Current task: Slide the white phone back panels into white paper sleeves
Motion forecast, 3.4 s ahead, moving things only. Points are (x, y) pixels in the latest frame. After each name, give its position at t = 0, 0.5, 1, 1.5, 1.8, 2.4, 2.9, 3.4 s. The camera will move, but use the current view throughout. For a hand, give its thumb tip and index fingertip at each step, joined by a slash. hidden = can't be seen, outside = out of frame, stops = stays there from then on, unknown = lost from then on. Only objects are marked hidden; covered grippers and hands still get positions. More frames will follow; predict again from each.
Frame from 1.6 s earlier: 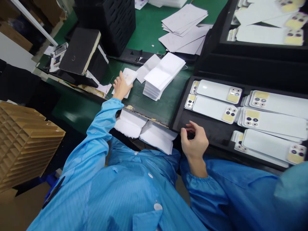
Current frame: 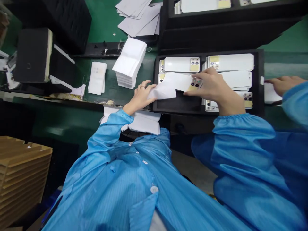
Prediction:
white paper sleeve: (161, 92) (153, 89) (158, 93) (157, 94) (156, 95) (165, 103) (157, 106) (152, 101)
white phone back panel: (183, 82) (200, 86) (197, 108) (192, 110) (192, 111) (182, 113) (168, 112) (161, 101)
left hand: (154, 98)/(156, 86) (176, 89)/(171, 83) (163, 95)/(167, 94) (159, 101)/(165, 99) (159, 103)/(166, 103) (168, 112)/(177, 111) (161, 114)/(173, 98) (165, 106)/(162, 89)
right hand: (183, 97)/(191, 78) (192, 103)/(211, 87) (196, 123)/(205, 107) (196, 119)/(197, 109) (198, 118)/(197, 109) (182, 120)/(190, 103) (166, 122)/(175, 97) (170, 110)/(175, 93)

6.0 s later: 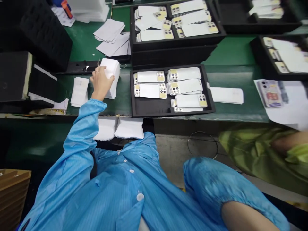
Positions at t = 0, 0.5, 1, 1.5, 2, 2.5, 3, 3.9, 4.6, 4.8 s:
white paper sleeve: (110, 69) (108, 69) (109, 68) (129, 64) (134, 101) (126, 101) (133, 99) (138, 99) (141, 108) (143, 111)
white phone back panel: (153, 91) (153, 91) (153, 91) (151, 88) (168, 103) (162, 108) (164, 111) (163, 119) (156, 115) (156, 116)
left hand: (116, 78)/(109, 66) (114, 70)/(105, 65) (111, 68)/(105, 65) (123, 86)/(124, 74) (132, 102)/(137, 102) (138, 101)/(137, 100) (147, 105)/(143, 108) (145, 111)/(149, 112) (145, 119)/(155, 101) (146, 120)/(157, 105)

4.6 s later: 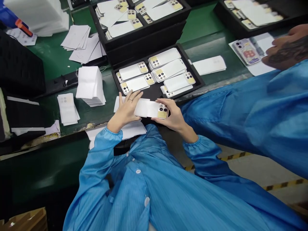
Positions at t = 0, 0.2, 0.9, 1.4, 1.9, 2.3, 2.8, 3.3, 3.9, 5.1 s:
white paper sleeve: (135, 107) (137, 110) (137, 104) (141, 104) (132, 110) (59, 107) (66, 107) (65, 106) (63, 105) (63, 105)
white phone back panel: (152, 109) (151, 111) (149, 102) (151, 101) hidden hidden hidden hidden hidden hidden
left hand: (142, 117)/(146, 96) (143, 117)/(148, 99) (146, 110)/(148, 91) (150, 110)/(151, 91) (136, 118)/(133, 97) (73, 110)/(54, 106) (74, 107)/(54, 105) (71, 100)/(51, 99) (99, 84)/(87, 77) (96, 89)/(82, 78)
right hand: (150, 119)/(155, 101) (148, 121)/(150, 101) (163, 99)/(161, 88) (159, 103)/(159, 92) (141, 106)/(139, 102) (136, 107)/(135, 100) (135, 109)/(134, 102) (134, 108)/(134, 102) (145, 91)/(142, 79) (146, 94)/(145, 81)

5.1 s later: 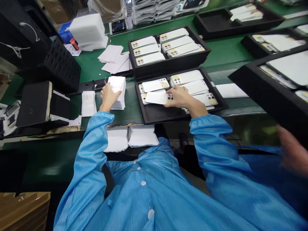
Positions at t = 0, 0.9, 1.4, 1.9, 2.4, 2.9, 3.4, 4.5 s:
white paper sleeve: (116, 87) (154, 96) (148, 110) (147, 110) (154, 110) (151, 104) (154, 108) (147, 113)
white phone back panel: (159, 98) (188, 105) (184, 112) (179, 116) (189, 118) (189, 119) (187, 123) (176, 122)
left hand: (120, 93)/(110, 83) (145, 106)/(146, 92) (157, 116)/(161, 110) (159, 110)/(159, 111) (170, 108)/(165, 107) (161, 106)/(161, 109) (158, 117)/(160, 119) (153, 125)/(160, 109)
right hand: (164, 105)/(165, 94) (183, 119)/(190, 108) (180, 125)/(186, 115) (176, 128)/(182, 116) (184, 130)/(191, 120) (185, 130)/(191, 120) (184, 135)/(188, 123) (177, 131)/(176, 115)

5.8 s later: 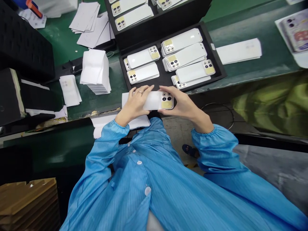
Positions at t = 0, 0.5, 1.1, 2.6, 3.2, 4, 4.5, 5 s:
white paper sleeve: (142, 101) (145, 98) (133, 97) (69, 93) stops
white phone back panel: (156, 100) (154, 94) (138, 94) hidden hidden hidden hidden hidden
white paper sleeve: (92, 67) (92, 67) (92, 67) (95, 69) (96, 69) (135, 85) (128, 96) (128, 95)
white phone back panel: (143, 73) (143, 73) (143, 73) (142, 76) (154, 77) (158, 79) (171, 90) (167, 91)
left hand: (150, 109)/(156, 88) (155, 102)/(157, 83) (137, 106)/(134, 83) (103, 66)/(100, 65) (106, 72)/(96, 62) (135, 95)/(134, 77) (146, 93)/(136, 87) unknown
right hand: (157, 112)/(157, 87) (159, 101)/(164, 84) (151, 95)/(149, 84) (138, 87)/(136, 72) (144, 81)/(154, 58) (164, 78)/(169, 66) (170, 98)/(181, 89) (168, 99)/(182, 91)

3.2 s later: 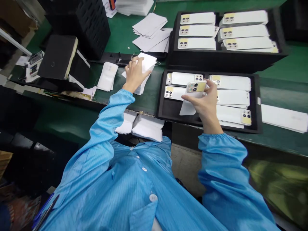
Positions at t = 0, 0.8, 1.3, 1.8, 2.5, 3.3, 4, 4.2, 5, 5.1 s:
white paper sleeve: (143, 65) (173, 96) (157, 103) (158, 102) (159, 100) (160, 104) (162, 105) stops
white phone back panel: (193, 98) (194, 102) (204, 117) (201, 116) (201, 112) (200, 116) (201, 117) (204, 116) stops
left hand: (150, 72)/(146, 59) (168, 105)/(177, 89) (177, 108)/(170, 98) unknown
right hand: (181, 97)/(202, 81) (202, 103)/(212, 95) (199, 124)/(214, 121) (200, 123)/(217, 123) (196, 118)/(221, 118) (194, 120)/(218, 118) (193, 122)/(218, 121) (196, 122)/(221, 122) stops

